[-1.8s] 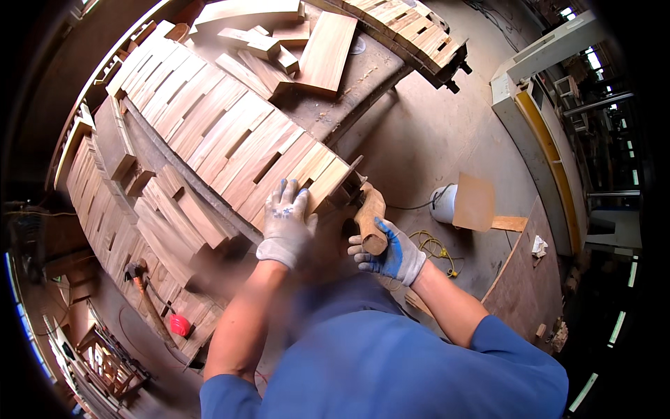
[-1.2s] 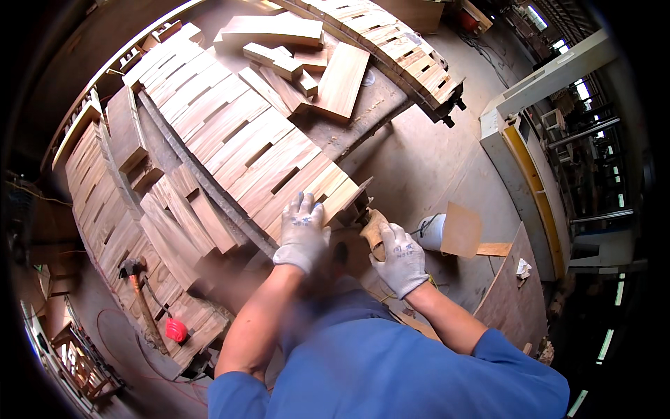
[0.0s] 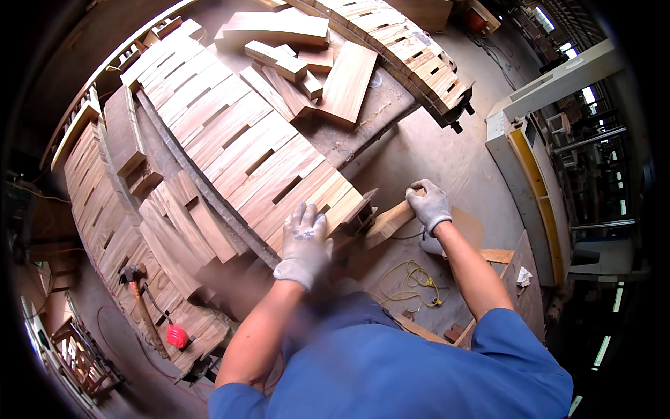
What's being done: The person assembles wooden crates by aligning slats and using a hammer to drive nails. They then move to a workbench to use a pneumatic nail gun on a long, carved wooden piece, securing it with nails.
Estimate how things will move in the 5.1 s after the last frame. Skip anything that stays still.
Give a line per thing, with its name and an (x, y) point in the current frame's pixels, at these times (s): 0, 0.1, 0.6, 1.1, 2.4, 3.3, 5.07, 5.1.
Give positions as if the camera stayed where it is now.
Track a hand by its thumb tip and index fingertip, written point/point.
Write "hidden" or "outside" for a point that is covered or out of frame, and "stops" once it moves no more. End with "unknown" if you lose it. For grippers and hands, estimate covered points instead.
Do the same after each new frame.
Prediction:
wooden clamp-turning handle: (385, 224) (384, 224) (376, 232) (374, 232) (374, 240) (372, 243) (336, 290) (335, 295)
left hand: (330, 243)/(322, 217) (329, 243)/(321, 217) (326, 245)/(320, 220) (343, 262)/(341, 237) (372, 291)/(365, 264) (386, 276)/(390, 263) (339, 331)/(337, 306) (331, 336)/(327, 310)
right hand: (409, 191)/(416, 187) (409, 188)/(413, 185) (402, 186)/(402, 186) (400, 186)/(398, 186) (374, 199)/(377, 202) (359, 217)/(370, 215) (352, 256)/(354, 258) (349, 254)/(350, 254)

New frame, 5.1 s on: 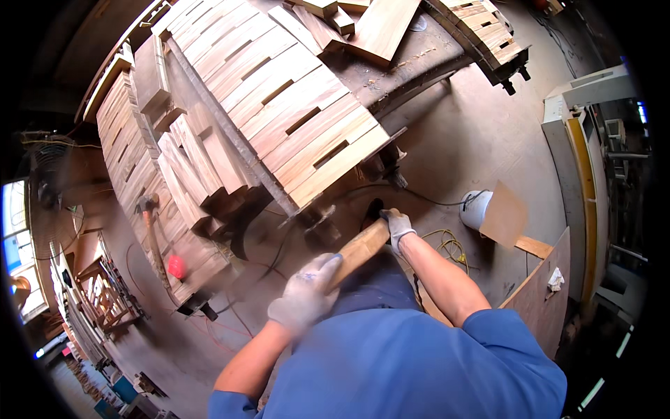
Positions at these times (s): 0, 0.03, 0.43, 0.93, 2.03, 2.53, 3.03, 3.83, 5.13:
wooden clamp-turning handle: (359, 248) (357, 253) (351, 256) (350, 251) (339, 246) (369, 233) (349, 236) (365, 252) (346, 239)
left hand: (344, 293)/(347, 263) (334, 296)/(334, 265) (333, 298)/(335, 275) (376, 279)/(379, 244) (309, 290)/(296, 262) (390, 246)/(386, 206) (355, 263)/(357, 247) (356, 268)/(348, 234) (298, 282)/(287, 261)
right hand: (387, 216)/(389, 218) (383, 213)/(386, 213) (361, 221)/(352, 232) (360, 223)/(350, 242) (375, 212)/(363, 216) (380, 228)/(382, 209) (390, 226)/(416, 194) (370, 233)/(367, 223) (399, 206)/(409, 199)

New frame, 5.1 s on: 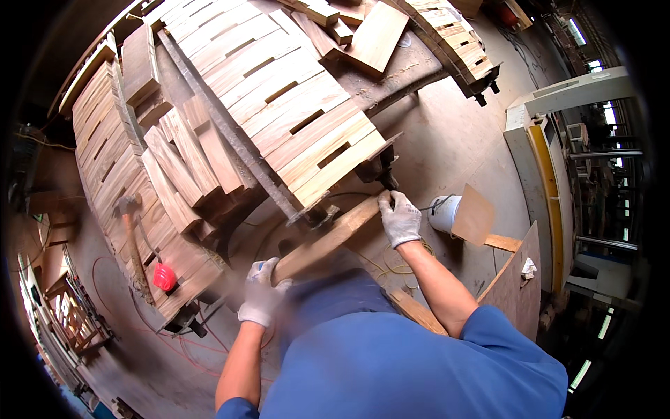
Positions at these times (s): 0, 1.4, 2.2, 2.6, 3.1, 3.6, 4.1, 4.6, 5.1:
wooden clamp-turning handle: (335, 235) (345, 232) (352, 236) (347, 225) (342, 232) (337, 234) (339, 235) (332, 236) (322, 242)
left hand: (289, 282)/(276, 260) (315, 269)/(305, 246) (361, 239)/(353, 212) (383, 214)/(379, 194) (357, 241)/(352, 209) (317, 262)/(299, 235) (309, 260)/(299, 241) (289, 261)/(269, 239) (137, 249)/(131, 238)
right hand: (383, 201)/(392, 195) (392, 224)/(392, 204) (330, 248)/(326, 242) (372, 236)/(370, 228) (374, 230)/(367, 192) (377, 213)/(378, 210) (373, 212)/(373, 210) (374, 215)/(371, 202) (370, 210)/(365, 199)

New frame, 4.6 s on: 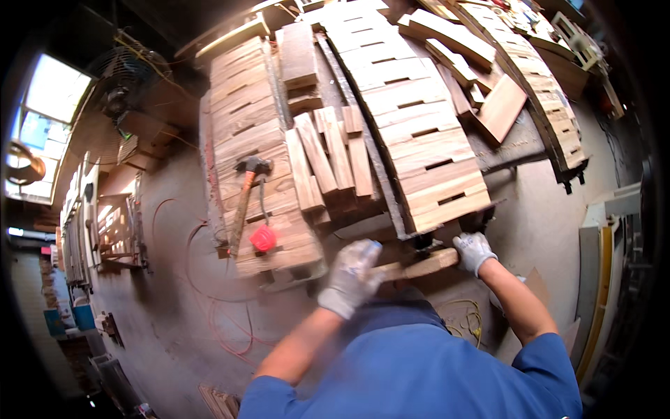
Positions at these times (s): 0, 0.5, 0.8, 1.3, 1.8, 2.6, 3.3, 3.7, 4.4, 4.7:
wooden clamp-turning handle: (417, 267) (410, 268) (414, 267) (436, 259) stops
claw hammer with wooden handle: (244, 201) (245, 198) (239, 194) (431, 224) (453, 224) (450, 223) (454, 226) (453, 226) (445, 200) (437, 187)
left hand: (384, 271)/(377, 246) (244, 208)/(239, 196) (240, 199)/(234, 190) (442, 254)/(436, 235) (417, 241)/(400, 210) (416, 241)/(400, 210) (414, 241)/(397, 210) (406, 242)/(392, 211) (416, 244)/(399, 212) (413, 244)/(399, 212)
right hand: (458, 261)/(459, 248) (458, 254)/(457, 243) (444, 264)/(445, 244) (431, 284)/(429, 283) (469, 253)/(478, 254) (469, 250)/(479, 248) (470, 249)/(482, 249) (469, 250)/(481, 250) (460, 233)/(472, 237) (452, 218)/(465, 221)

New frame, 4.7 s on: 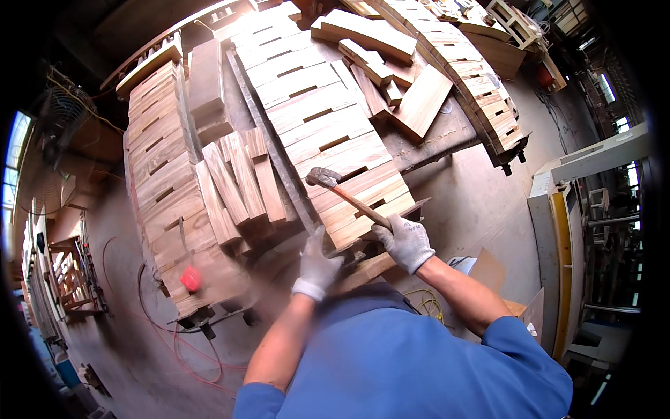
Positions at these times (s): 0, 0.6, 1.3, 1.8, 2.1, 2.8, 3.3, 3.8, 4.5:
claw hammer with wooden handle: (353, 201) (351, 207) (376, 199) (451, 197) (441, 197) (428, 196) (432, 191) (440, 194) (436, 196)
left hand: (341, 258)/(321, 227) (338, 257)/(319, 228) (343, 258)/(317, 229) (360, 224)/(355, 196) (364, 234)/(366, 198) stops
right hand: (375, 229)/(390, 229) (374, 232)/(389, 232) (392, 230)/(406, 233) (451, 227)/(456, 233) (444, 219)/(458, 219) (439, 209)/(452, 202) (441, 206)/(455, 202) (447, 211)/(461, 209) (442, 211)/(458, 208)

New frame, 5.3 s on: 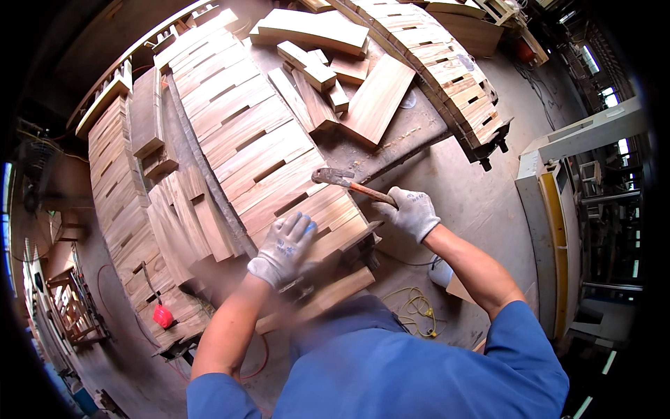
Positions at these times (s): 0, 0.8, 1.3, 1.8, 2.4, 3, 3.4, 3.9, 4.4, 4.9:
wooden clamp-turning handle: (321, 299) (321, 299) (321, 299) (330, 293) (323, 298) (322, 301) (321, 300) (313, 303) (299, 313) (302, 313)
claw hammer with wooden handle: (362, 189) (390, 132) (376, 123) stops
left hand: (316, 263)/(312, 226) (314, 262)/(312, 227) (272, 290)/(261, 279) (289, 330)/(285, 304) (287, 332)/(281, 307) (278, 326)/(277, 308) (275, 331)/(273, 314) (281, 340)/(272, 317) (279, 342)/(268, 322) (277, 334)/(272, 325)
right hand: (376, 207)/(394, 206) (395, 159)/(401, 158) (398, 180)/(399, 179) (374, 257)/(371, 263) (353, 268)/(355, 274) (358, 278)/(356, 281) (356, 273)/(353, 277) (353, 293)/(362, 276) (343, 285)/(339, 281) (342, 286)/(341, 283)

